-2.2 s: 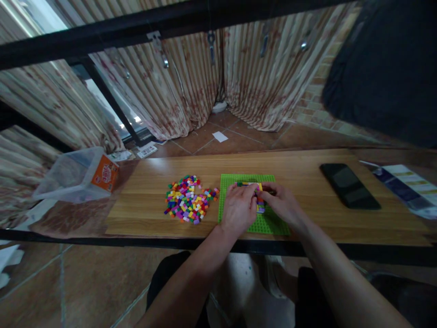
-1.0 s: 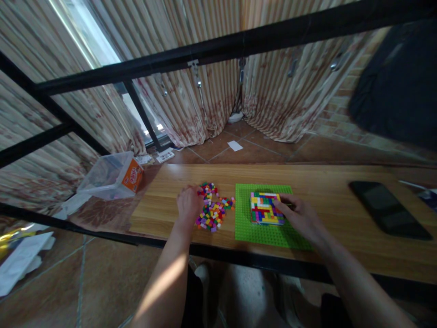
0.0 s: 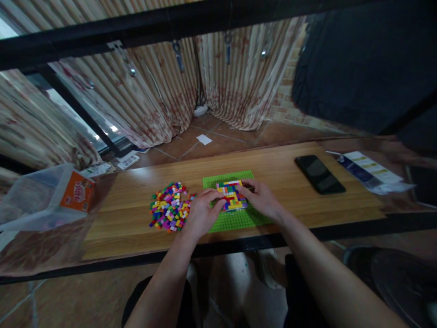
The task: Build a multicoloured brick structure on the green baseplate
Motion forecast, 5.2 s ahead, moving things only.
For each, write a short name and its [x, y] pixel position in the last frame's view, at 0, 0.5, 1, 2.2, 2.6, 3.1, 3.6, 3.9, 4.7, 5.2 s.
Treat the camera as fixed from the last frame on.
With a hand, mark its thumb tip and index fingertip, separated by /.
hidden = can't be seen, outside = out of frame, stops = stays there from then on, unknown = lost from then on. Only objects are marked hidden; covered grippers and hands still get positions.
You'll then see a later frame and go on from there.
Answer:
left hand: [225, 200]/[228, 200] [228, 192]/[229, 192] [229, 191]/[232, 196] [225, 191]/[227, 200] [225, 192]/[227, 201] [226, 194]/[227, 204] [220, 192]/[222, 201] [184, 190]/[188, 187] [182, 192]/[185, 187] [201, 191]/[204, 186]
right hand: [237, 186]/[235, 184] [234, 195]/[230, 188] [231, 195]/[225, 191] [234, 191]/[234, 185] [235, 192]/[233, 184] [235, 190]/[234, 184] [235, 188]/[235, 183] [240, 183]/[240, 181] stops

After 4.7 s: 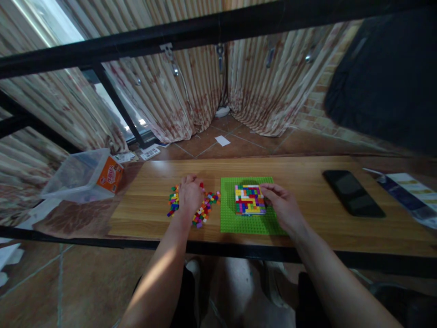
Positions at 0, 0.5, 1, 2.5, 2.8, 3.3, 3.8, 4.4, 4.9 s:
left hand: [200, 188]/[203, 183] [220, 190]/[224, 186] [245, 198]/[253, 195] [245, 195]/[248, 197] [244, 196]/[248, 199] [217, 187]/[224, 183] [204, 191]/[210, 192] [207, 189]/[214, 190] [218, 189]/[224, 189]
right hand: [260, 188]/[260, 188] [259, 187]/[258, 188] [258, 188]/[258, 188] [251, 194]/[254, 183] [252, 194]/[253, 183] [258, 188]/[258, 183] stops

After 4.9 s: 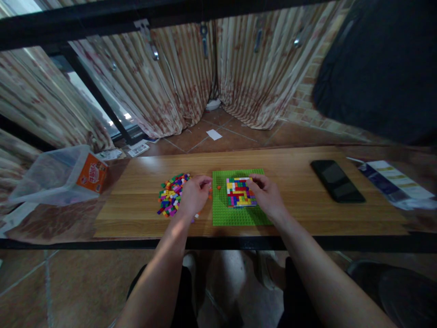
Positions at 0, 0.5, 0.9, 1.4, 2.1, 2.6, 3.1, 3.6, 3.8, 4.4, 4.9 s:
small yellow brick: hidden hidden hidden hidden hidden hidden hidden hidden [221, 186] [230, 191] [231, 190]
left hand: [209, 184]/[215, 183] [232, 187]/[236, 187] [233, 189]/[236, 187] [231, 190]/[234, 186] [231, 190]/[233, 186] [224, 188]/[227, 182] [218, 189]/[220, 186] [219, 188]/[223, 189] [220, 189]/[224, 189] [228, 191]/[229, 193] [229, 191]/[229, 193]
right hand: [247, 180]/[247, 178] [247, 180]/[247, 177] [247, 182]/[247, 177] [237, 185]/[245, 172] [237, 186]/[244, 173] [236, 187]/[243, 173] [241, 184]/[246, 175] [242, 183]/[245, 175] [242, 183]/[245, 175] [242, 183]/[245, 175] [236, 186]/[245, 173]

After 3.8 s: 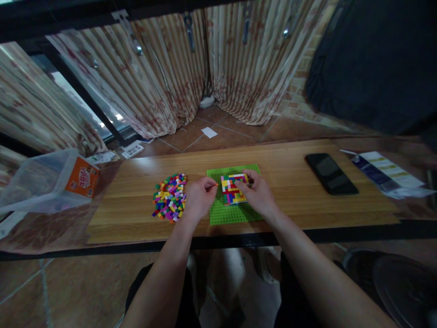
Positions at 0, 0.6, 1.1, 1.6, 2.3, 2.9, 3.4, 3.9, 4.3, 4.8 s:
small yellow brick: [216, 185] [225, 189] [226, 188] [227, 188] hidden hidden hidden hidden hidden hidden
left hand: [215, 188]/[219, 187] [223, 189]/[225, 192] [224, 189]/[225, 192] [223, 189]/[225, 192] [201, 184]/[207, 185] [206, 188]/[206, 191] [204, 185]/[207, 188] [222, 188]/[226, 187] stops
right hand: [237, 181]/[240, 172] [237, 181]/[240, 172] [231, 183]/[240, 170] [230, 183]/[239, 169] [232, 182]/[239, 169] [233, 181]/[239, 170] [233, 181]/[238, 170] [234, 180]/[239, 170] [233, 181]/[239, 170] [228, 183]/[239, 170]

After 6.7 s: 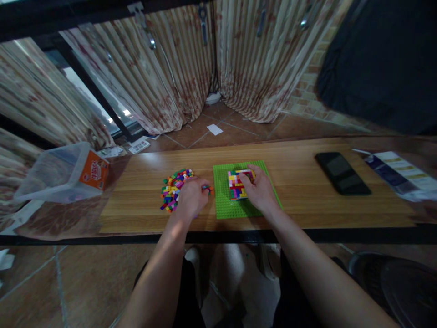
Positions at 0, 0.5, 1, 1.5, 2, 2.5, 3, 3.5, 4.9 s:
left hand: [205, 190]/[211, 187] [210, 187]/[214, 191] [219, 179]/[222, 182] [235, 179]/[231, 176] [224, 174]/[222, 173] [228, 183]/[229, 180] [230, 184]/[230, 182] [232, 187]/[231, 183] [213, 197]/[216, 200]
right hand: [242, 174]/[246, 167] [241, 175]/[245, 166] [249, 168]/[251, 163] [236, 180]/[230, 178] [248, 177]/[246, 177] [241, 183]/[239, 183] [239, 183]/[241, 179] [238, 183]/[241, 179] [241, 180]/[241, 176]

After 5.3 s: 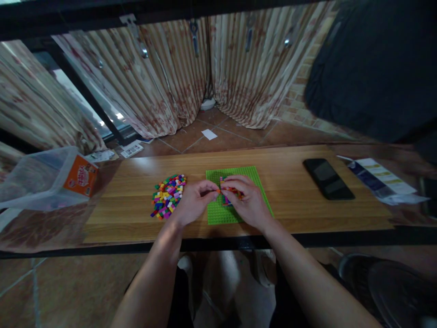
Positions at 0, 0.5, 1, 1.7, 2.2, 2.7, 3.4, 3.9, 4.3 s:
small orange brick: [219, 191] [223, 189] [223, 185] [231, 188] hidden hidden hidden hidden hidden
left hand: [221, 195]/[221, 194] [226, 188]/[227, 187] [227, 192]/[225, 180] [219, 188]/[219, 184] [221, 190]/[221, 186] [220, 191]/[221, 186] [196, 184]/[195, 180] [192, 193]/[200, 192] [197, 192]/[200, 194]
right hand: [225, 191]/[219, 189] [224, 191]/[219, 186] [227, 192]/[220, 191] [236, 189]/[232, 191] [234, 190]/[234, 186] [234, 185]/[236, 181] [239, 177]/[237, 180] stops

